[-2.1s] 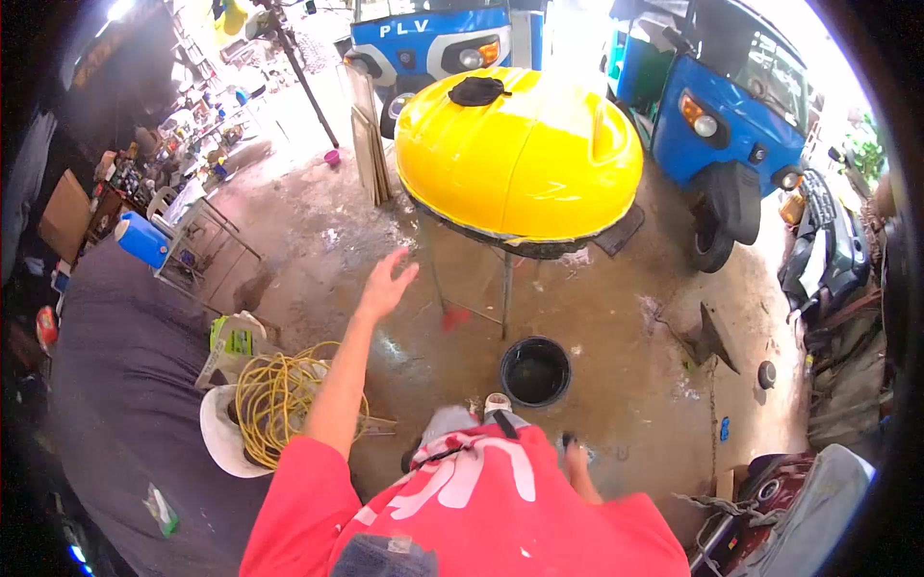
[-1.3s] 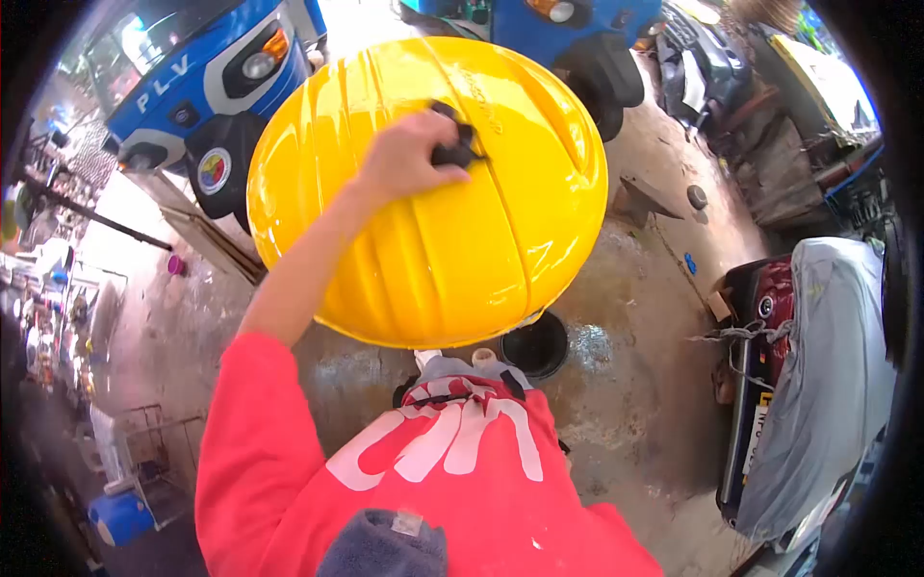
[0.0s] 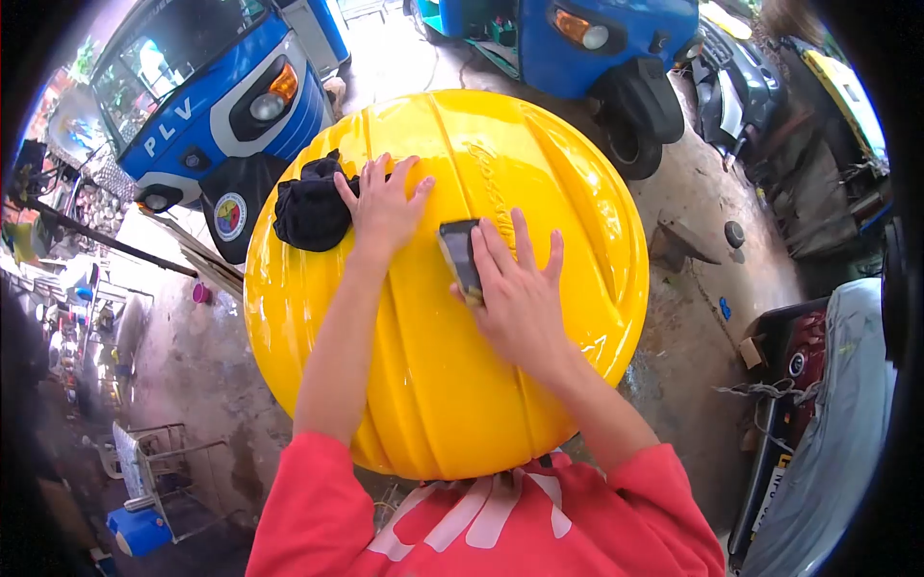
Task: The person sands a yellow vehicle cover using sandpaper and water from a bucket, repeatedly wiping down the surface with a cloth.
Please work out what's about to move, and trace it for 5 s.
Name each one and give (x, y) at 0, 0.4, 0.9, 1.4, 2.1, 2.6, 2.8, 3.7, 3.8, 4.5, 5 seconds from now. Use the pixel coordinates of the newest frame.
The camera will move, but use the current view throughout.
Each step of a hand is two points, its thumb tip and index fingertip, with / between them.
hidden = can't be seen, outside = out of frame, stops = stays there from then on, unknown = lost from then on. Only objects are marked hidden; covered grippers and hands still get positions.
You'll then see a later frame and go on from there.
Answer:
dark sandpaper sheet: (462, 257) (446, 199) (459, 219) (519, 208) (473, 261) (468, 239) (462, 202) (470, 222) (468, 206) (460, 179) (448, 153)
left hand: (425, 182)/(409, 159) (423, 185)/(410, 159) (423, 185)/(412, 160) (480, 202)/(478, 175) (451, 216)/(466, 177) (445, 210)/(462, 178) (424, 191)/(431, 164) (394, 188)/(398, 170) stops
right hand: (460, 283)/(481, 229) (444, 233)/(469, 190) (455, 243)/(479, 200) (524, 230)/(513, 209) (493, 302)/(482, 248) (487, 280)/(483, 222) (470, 238)/(478, 193) (480, 260)/(487, 218) (477, 248)/(484, 208) (468, 209)/(472, 180) (447, 180)/(460, 152)

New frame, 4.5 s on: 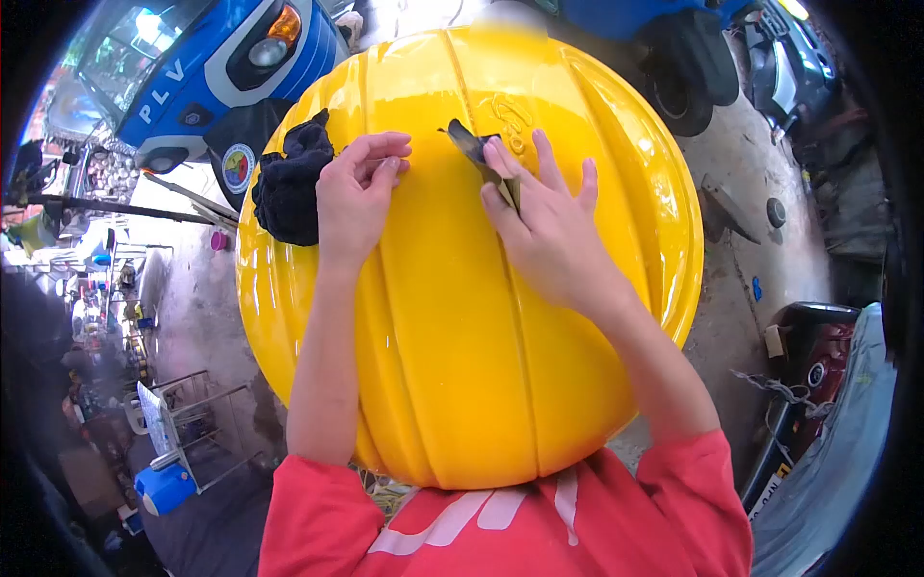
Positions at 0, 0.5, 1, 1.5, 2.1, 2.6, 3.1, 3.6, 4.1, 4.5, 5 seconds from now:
dark sandpaper sheet: (479, 154) (464, 115) (462, 92) (474, 137) (463, 120) (465, 120) (479, 148) (471, 130) (464, 114) stops
right hand: (487, 199)/(495, 153) (461, 155)/(481, 112) (457, 132)/(468, 105) (478, 171)/(485, 135) (466, 162)/(477, 124) (466, 159)/(474, 123) (480, 210)/(489, 161) unknown

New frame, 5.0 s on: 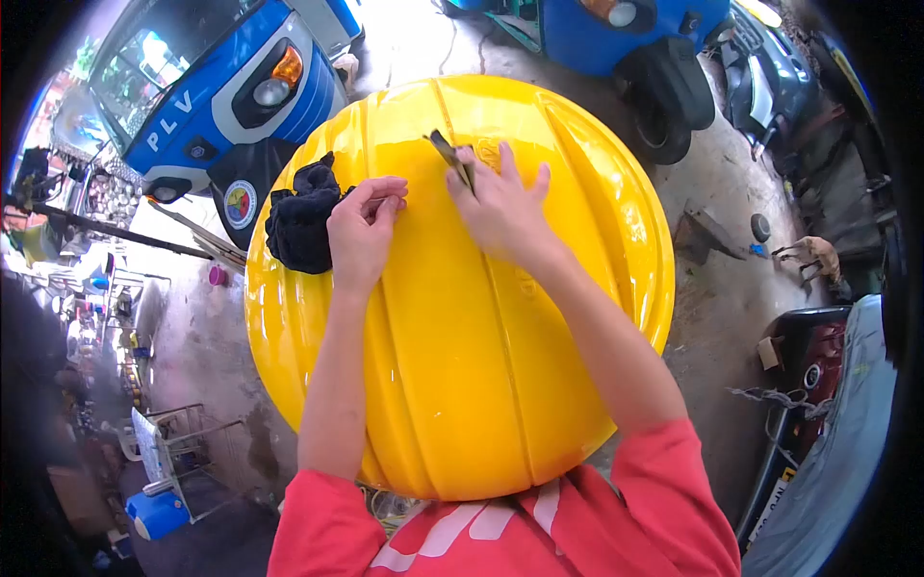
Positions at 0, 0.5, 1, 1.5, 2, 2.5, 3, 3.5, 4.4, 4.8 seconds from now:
dark sandpaper sheet: (452, 157) (445, 142) (439, 130) (439, 110) (445, 143) (436, 117) (442, 156) (437, 114) (465, 203) (456, 191)
right hand: (447, 175)/(464, 153) (439, 162)/(458, 140) (434, 143)/(453, 127) (429, 119)/(447, 116) (439, 164)/(456, 143) (429, 129)/(447, 121) (437, 184)/(456, 160) (429, 123)/(448, 115) (459, 230)/(479, 192) (450, 226)/(474, 189)

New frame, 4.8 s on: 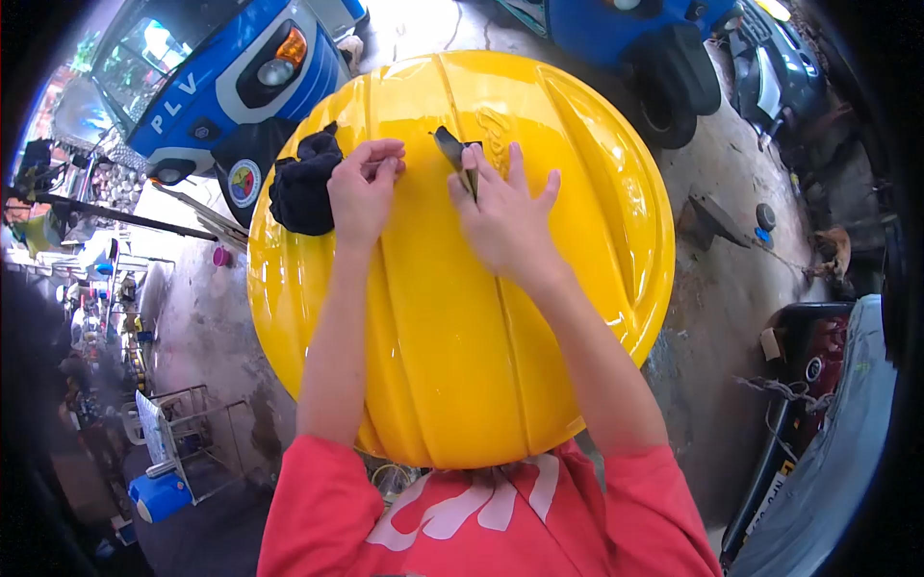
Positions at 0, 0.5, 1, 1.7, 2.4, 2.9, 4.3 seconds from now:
dark sandpaper sheet: (456, 154) (457, 156) (451, 121) (475, 208) (482, 264) (475, 203) (446, 114)
right hand: (450, 187)/(474, 154) (451, 186)/(463, 156) (443, 135)/(465, 118) (474, 243)/(492, 202) (481, 318)/(504, 262) (476, 250)/(494, 198) (436, 137)/(458, 120)

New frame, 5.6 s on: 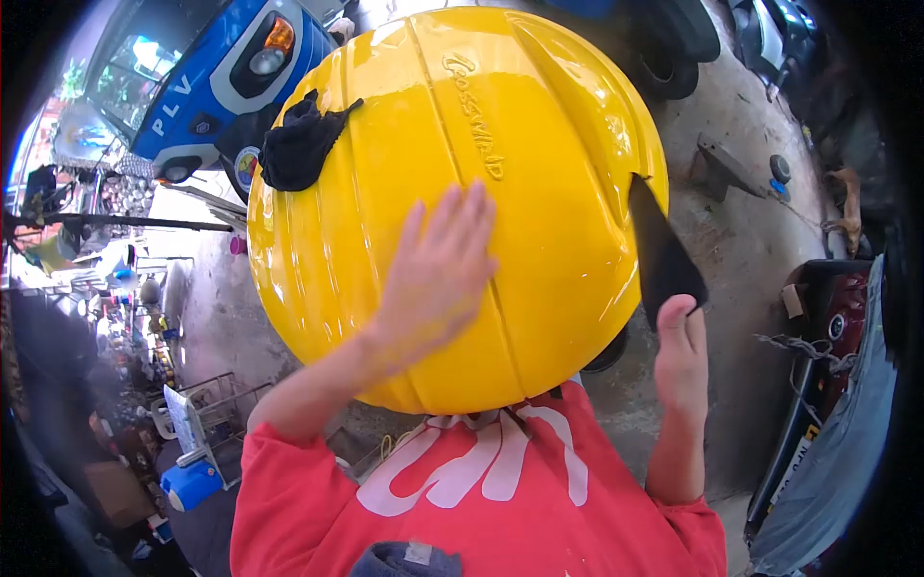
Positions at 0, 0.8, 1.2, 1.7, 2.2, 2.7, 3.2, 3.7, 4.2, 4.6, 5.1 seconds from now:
dark sandpaper sheet: (664, 257) (476, 249) (460, 216) (477, 211) (489, 251) (489, 236) (459, 208) (423, 100) (412, 65) (570, 274) (569, 276)
left hand: (486, 254)/(493, 201) (411, 146)/(420, 113) (413, 147)/(421, 113) (412, 146)/(418, 113) (413, 142)/(418, 110) (413, 146)/(418, 113) (413, 144)/(419, 113) (413, 147)/(417, 115) (413, 147)/(416, 116) (447, 181)/(442, 134) (450, 169)/(439, 124)
right hand: (661, 294)/(643, 259) (501, 289)/(490, 230) (475, 261)/(478, 202) (492, 282)/(498, 218) (499, 304)/(511, 249) (497, 281)/(507, 219) (468, 254)/(473, 197) (421, 131)/(438, 98) (407, 84)/(421, 62) (553, 314)/(552, 250) (560, 310)/(547, 249)

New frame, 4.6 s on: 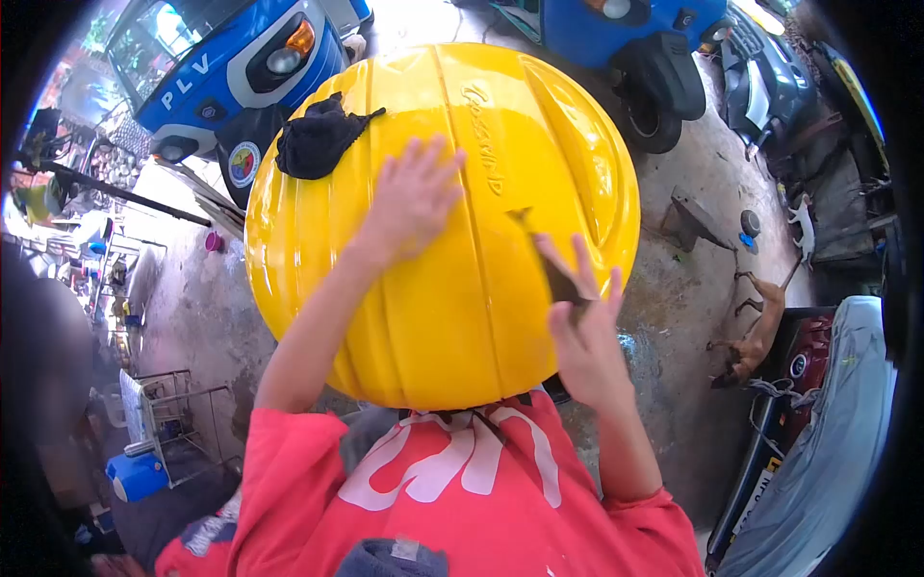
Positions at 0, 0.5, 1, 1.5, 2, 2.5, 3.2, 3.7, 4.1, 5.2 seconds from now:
dark sandpaper sheet: (557, 274) (557, 276) (453, 180) (463, 188) (661, 331) (661, 335) (637, 334) (603, 319) (471, 240) (558, 305)
left hand: (454, 191)/(455, 150) (457, 182)/(453, 142) (425, 259)/(420, 218) (426, 259)/(421, 219) (526, 329)/(516, 274) (574, 384)/(557, 324) (545, 352)/(518, 290) (531, 329)/(512, 272) (408, 252)/(384, 212) (439, 279)/(422, 231)
right hand: (541, 307)/(543, 254) (547, 305)/(540, 251) (461, 221)/(468, 175) (474, 225)/(478, 181) (657, 361)/(664, 330) (668, 362)/(656, 340) (642, 359)/(627, 330) (594, 340)/(594, 292) (484, 288)/(489, 234) (541, 333)/(550, 278)

